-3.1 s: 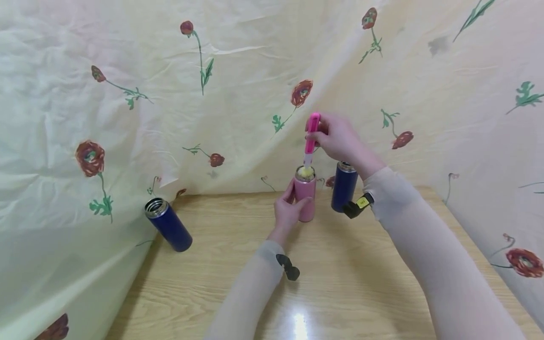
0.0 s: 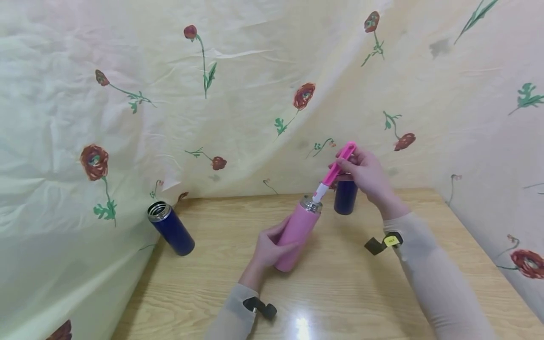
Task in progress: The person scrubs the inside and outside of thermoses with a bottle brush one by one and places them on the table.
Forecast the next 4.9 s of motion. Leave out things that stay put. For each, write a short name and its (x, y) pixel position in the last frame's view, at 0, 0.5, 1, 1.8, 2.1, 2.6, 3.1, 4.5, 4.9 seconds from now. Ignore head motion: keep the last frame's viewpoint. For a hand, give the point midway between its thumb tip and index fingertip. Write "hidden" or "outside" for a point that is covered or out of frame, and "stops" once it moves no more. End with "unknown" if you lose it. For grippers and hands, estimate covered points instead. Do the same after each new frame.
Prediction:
pink thermos: (298, 234) (293, 238) (295, 240) (292, 234) (294, 236) (295, 242) (292, 248) (292, 242) (288, 246)
pink-handled bottle brush with yellow sponge: (329, 179) (338, 176) (320, 199) (327, 205) (343, 205) (367, 207) (350, 222) (353, 206) (365, 205)
left hand: (304, 230) (297, 235) (299, 236) (298, 234) (300, 237) (301, 243) (297, 248) (297, 242) (294, 245)
right hand: (347, 159) (361, 153) (336, 188) (343, 189) (368, 187) (405, 191) (382, 213) (381, 188) (400, 187)

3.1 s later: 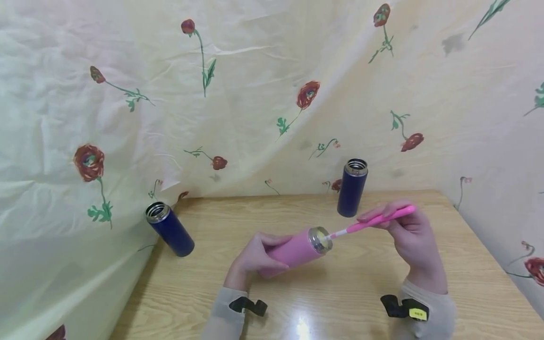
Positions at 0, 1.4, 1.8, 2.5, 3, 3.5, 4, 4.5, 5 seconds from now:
pink thermos: (294, 251) (294, 245) (290, 249) (287, 248) (281, 247) (281, 250) (282, 249) (284, 248) (288, 247)
pink-handled bottle brush with yellow sponge: (356, 228) (359, 209) (371, 209) (377, 210) (367, 211) (362, 214) (351, 216) (348, 212) (328, 223)
left hand: (299, 252) (300, 245) (296, 248) (293, 248) (288, 246) (288, 249) (288, 249) (289, 247) (293, 247)
right hand: (390, 218) (389, 191) (409, 191) (423, 190) (407, 196) (398, 199) (385, 203) (375, 195) (343, 215)

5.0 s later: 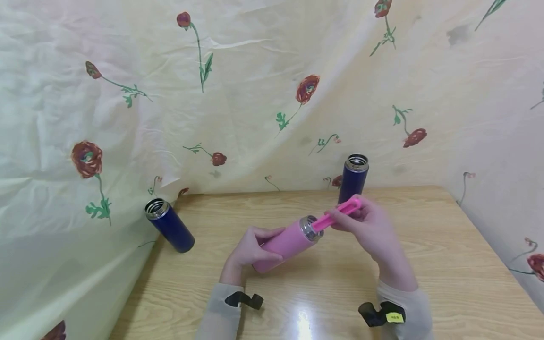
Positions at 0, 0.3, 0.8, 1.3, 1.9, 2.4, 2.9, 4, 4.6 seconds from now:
pink-handled bottle brush with yellow sponge: (327, 220) (326, 218) (352, 209) (368, 207) (379, 205) (380, 195) (367, 203) (367, 200) (375, 199)
right hand: (342, 212) (342, 207) (387, 189) (412, 187) (429, 185) (446, 188) (424, 189) (420, 188) (429, 189)

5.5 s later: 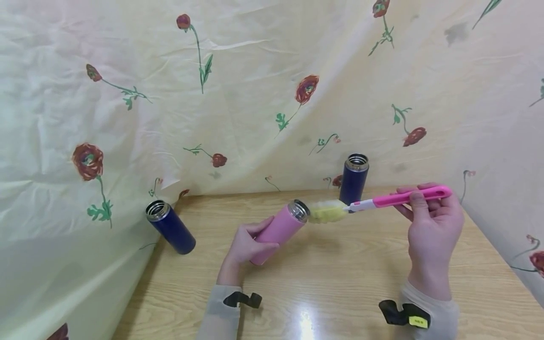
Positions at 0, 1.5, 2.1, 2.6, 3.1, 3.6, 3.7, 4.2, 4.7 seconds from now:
pink thermos: (279, 232) (282, 238) (282, 241) (284, 236) (280, 225) (283, 225) stops
pink-handled bottle brush with yellow sponge: (377, 202) (385, 215) (371, 205) (389, 193) (359, 200) (353, 204) (352, 204) (349, 204) (346, 205)
left hand: (285, 230) (287, 237) (289, 239) (289, 234) (286, 219) (289, 217) stops
right hand: (424, 189) (440, 189) (427, 186) (455, 186) (416, 201) (404, 205) (404, 206) (401, 205) (398, 205)

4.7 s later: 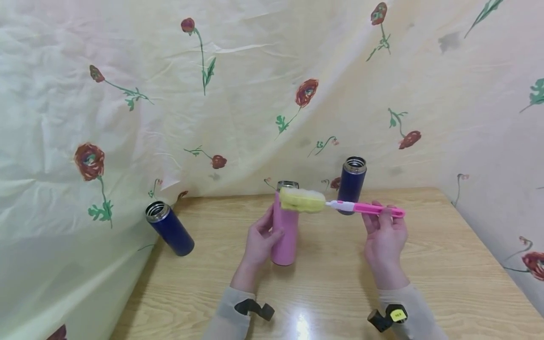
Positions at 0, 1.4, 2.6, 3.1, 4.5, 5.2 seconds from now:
pink-handled bottle brush with yellow sponge: (344, 206) (340, 212) (332, 233) (340, 220) (347, 211) (346, 211)
right hand: (395, 206) (387, 207) (370, 210) (385, 206) (396, 206) (394, 206)

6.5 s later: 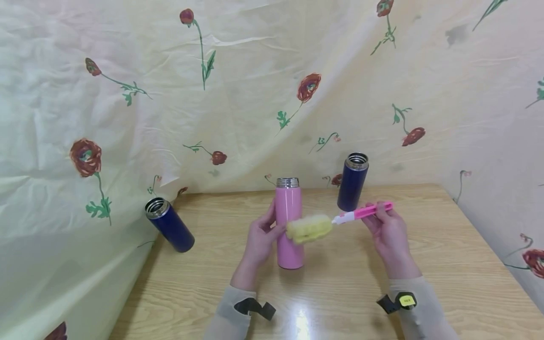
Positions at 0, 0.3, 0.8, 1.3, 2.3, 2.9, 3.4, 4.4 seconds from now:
pink-handled bottle brush with yellow sponge: (343, 218) (338, 231) (338, 228) (354, 205) (354, 203) (343, 215) (332, 233) (351, 206)
right hand: (386, 203) (376, 206) (377, 206) (400, 202) (404, 203) (387, 205) (370, 208) (400, 201)

